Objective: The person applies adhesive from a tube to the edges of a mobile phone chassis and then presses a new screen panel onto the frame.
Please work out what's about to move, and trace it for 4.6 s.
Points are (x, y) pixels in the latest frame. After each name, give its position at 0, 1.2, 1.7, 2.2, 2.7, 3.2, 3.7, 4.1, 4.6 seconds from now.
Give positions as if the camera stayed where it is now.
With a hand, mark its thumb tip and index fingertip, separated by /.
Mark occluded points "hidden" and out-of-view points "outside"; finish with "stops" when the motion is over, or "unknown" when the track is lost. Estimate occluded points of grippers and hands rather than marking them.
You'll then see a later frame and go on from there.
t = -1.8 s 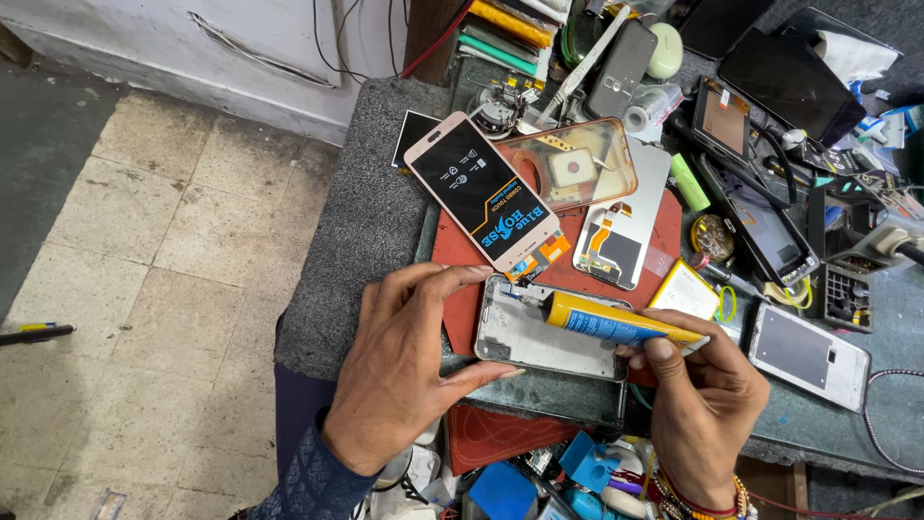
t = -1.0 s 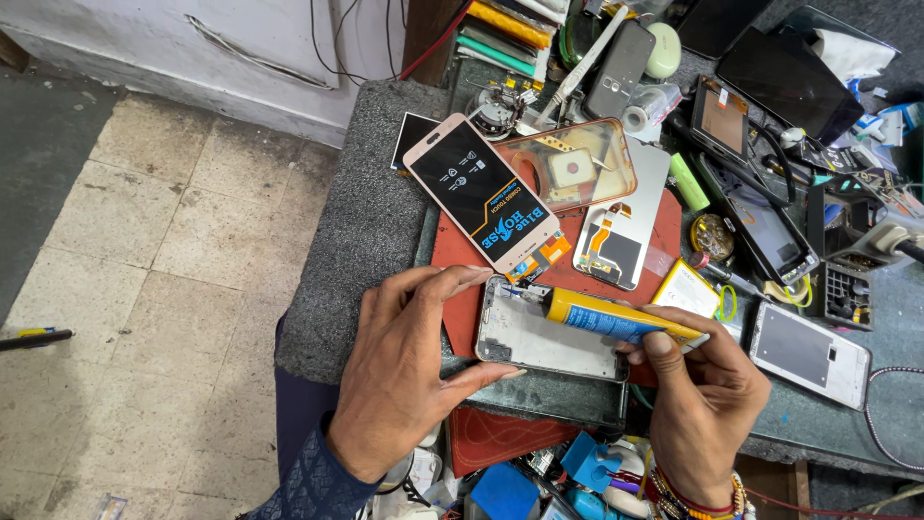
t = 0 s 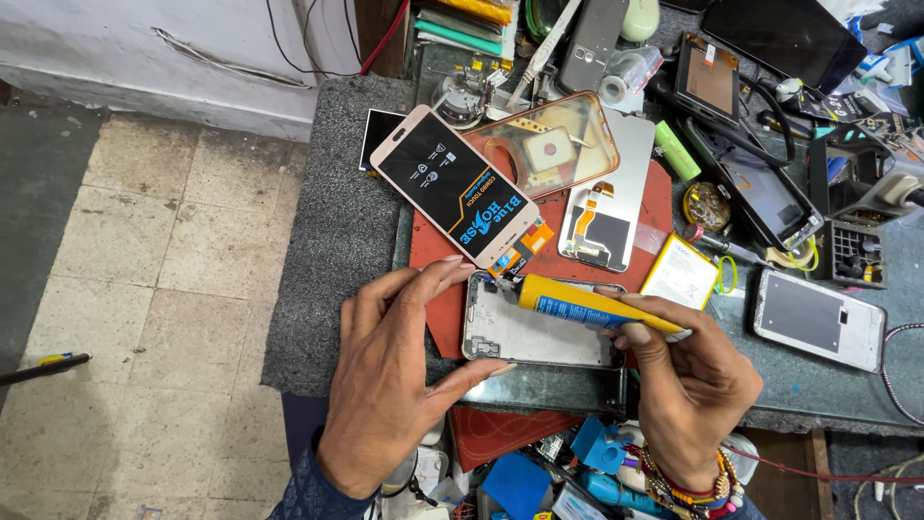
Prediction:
yellow and blue adhesive tube: (585, 308) (583, 307) (584, 308) (583, 309) (584, 308) (584, 308) (582, 310) (598, 306) (640, 359)
left hand: (506, 378)/(448, 264) (507, 375)/(447, 259) (506, 376)/(446, 259) (506, 376)/(446, 259) (509, 375)/(446, 256) (507, 376)/(443, 255) (509, 377)/(444, 255) (511, 379)/(442, 251) (616, 381)/(616, 316)
right hand: (634, 318)/(635, 296) (635, 321)/(635, 299) (633, 321)/(635, 297) (633, 320)/(633, 297) (634, 323)/(635, 299) (633, 321)/(634, 298) (632, 323)/(633, 298) (646, 320)/(647, 293) (687, 364)/(657, 336)

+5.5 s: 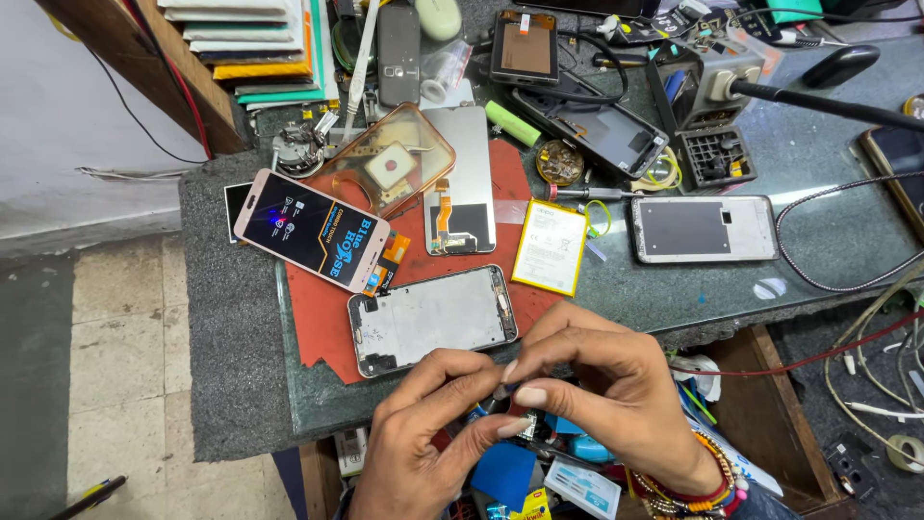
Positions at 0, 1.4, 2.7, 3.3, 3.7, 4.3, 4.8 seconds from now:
yellow and blue adhesive tube: (478, 412) (479, 417) (470, 422) (450, 421) (457, 418) (460, 418) (464, 414)
left hand: (517, 424)/(506, 371) (513, 418)/(497, 372) (497, 404)/(500, 381) (499, 408)/(480, 347) (502, 416)/(485, 352) (502, 419)/(488, 351) (497, 412)/(482, 352)
right hand: (528, 393)/(515, 378) (527, 352)/(524, 360) outside (527, 347)/(526, 334) (529, 356)/(531, 340) (529, 362)/(531, 346) (528, 366)/(530, 358)

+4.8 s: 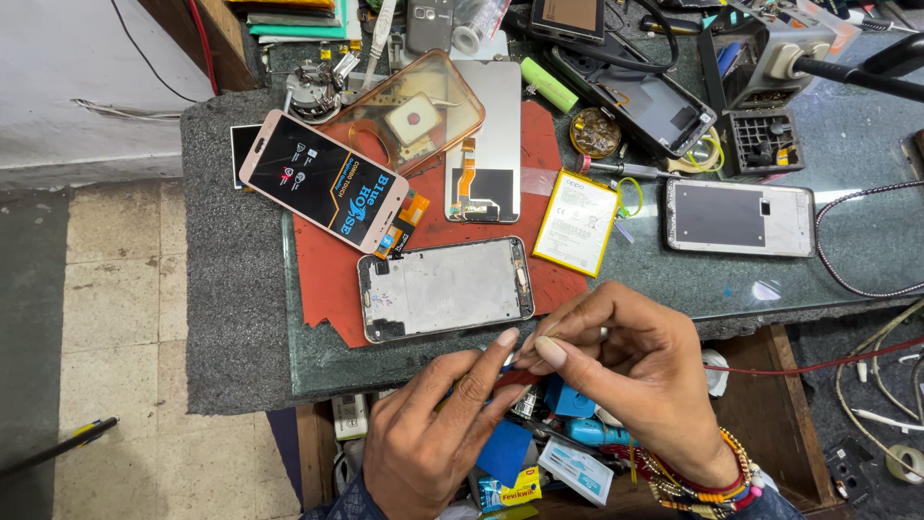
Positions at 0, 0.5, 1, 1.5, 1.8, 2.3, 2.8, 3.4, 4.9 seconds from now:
right hand: (555, 350)/(557, 341) (550, 358)/(553, 351) (543, 362)/(546, 359) (544, 346)/(537, 338) (537, 350)/(533, 344) (537, 349)/(533, 343) (541, 346)/(536, 335) (538, 339)/(543, 333) (589, 289)/(588, 276)

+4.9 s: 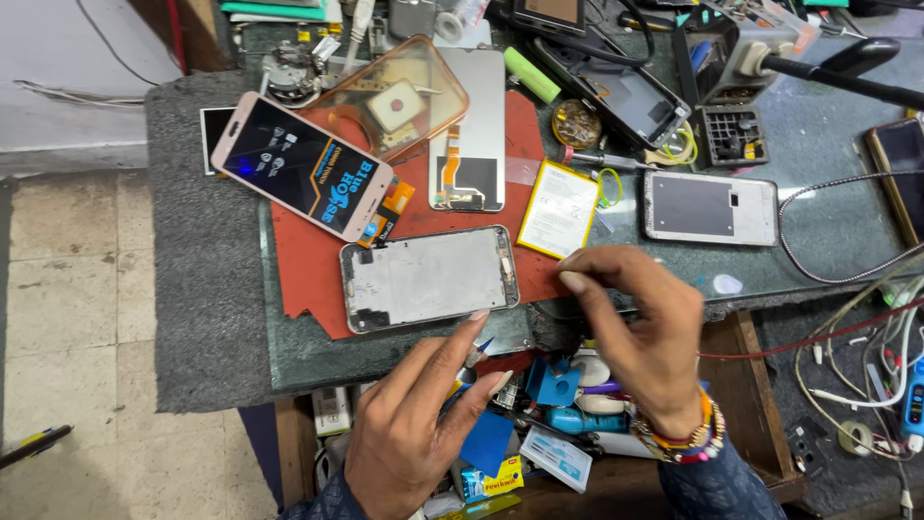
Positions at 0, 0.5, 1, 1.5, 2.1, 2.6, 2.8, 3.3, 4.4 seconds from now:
yellow and blue adhesive tube: (455, 389) (447, 395) (457, 394) (455, 392) (459, 391) (458, 389) (452, 386) (538, 259) (425, 277)
left hand: (499, 383)/(481, 309) (444, 367)/(419, 274) (455, 383)/(438, 296) (453, 382)/(446, 295) (456, 382)/(456, 299) (454, 383)/(457, 298) (441, 377)/(439, 293) (357, 345)/(272, 285) (349, 333)/(256, 268)
right hand: (571, 273)/(571, 260) (464, 465)/(486, 371) (485, 420)/(470, 401) (480, 421)/(469, 409) (483, 419)/(472, 408) (479, 420)/(475, 409) (482, 419)/(472, 403) (567, 284)/(563, 247) (461, 294)/(455, 261)

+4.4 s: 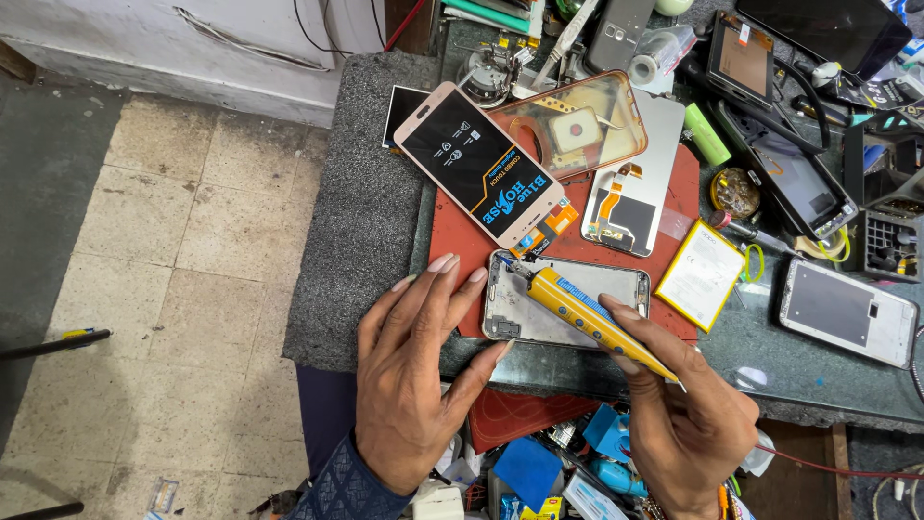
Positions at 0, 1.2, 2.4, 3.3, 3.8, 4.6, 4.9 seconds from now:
yellow and blue adhesive tube: (589, 318) (576, 333) (574, 349) (577, 364) (576, 372) (577, 381) (578, 386)
right hand: (623, 345)/(630, 313) (614, 362)/(620, 325) (633, 381)/(631, 340) (639, 404)/(629, 354) (639, 414)/(626, 362) (635, 410)/(623, 369) (632, 416)/(624, 374)

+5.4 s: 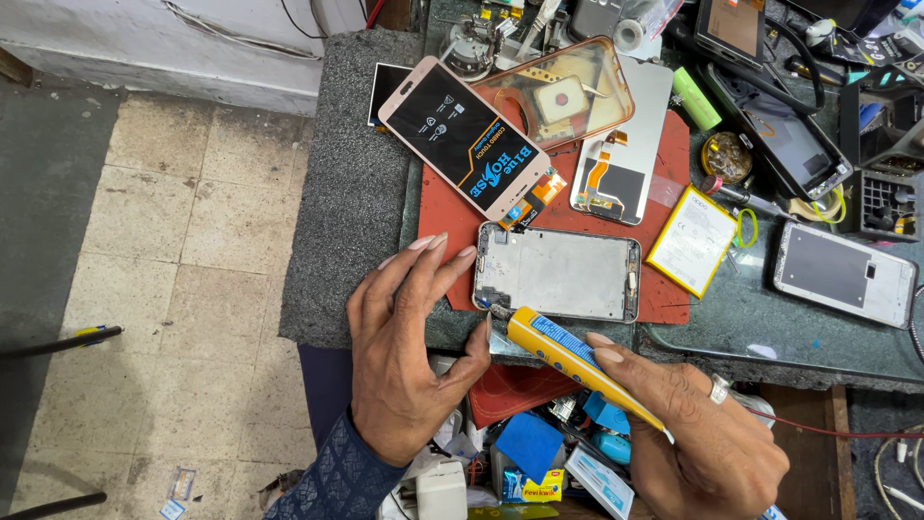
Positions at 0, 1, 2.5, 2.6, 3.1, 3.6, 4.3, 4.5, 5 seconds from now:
yellow and blue adhesive tube: (569, 355) (596, 301) (632, 299) (635, 300) (658, 304) (672, 305) (695, 309) (700, 308) (715, 310)
right hand: (637, 391)/(616, 336) (665, 296)/(632, 275) (706, 295)/(668, 274) (711, 298)/(671, 275) (732, 304)/(695, 278) (745, 306)/(708, 283) (768, 306)/(732, 287) (773, 303)/(739, 286) (789, 309)/(753, 289)

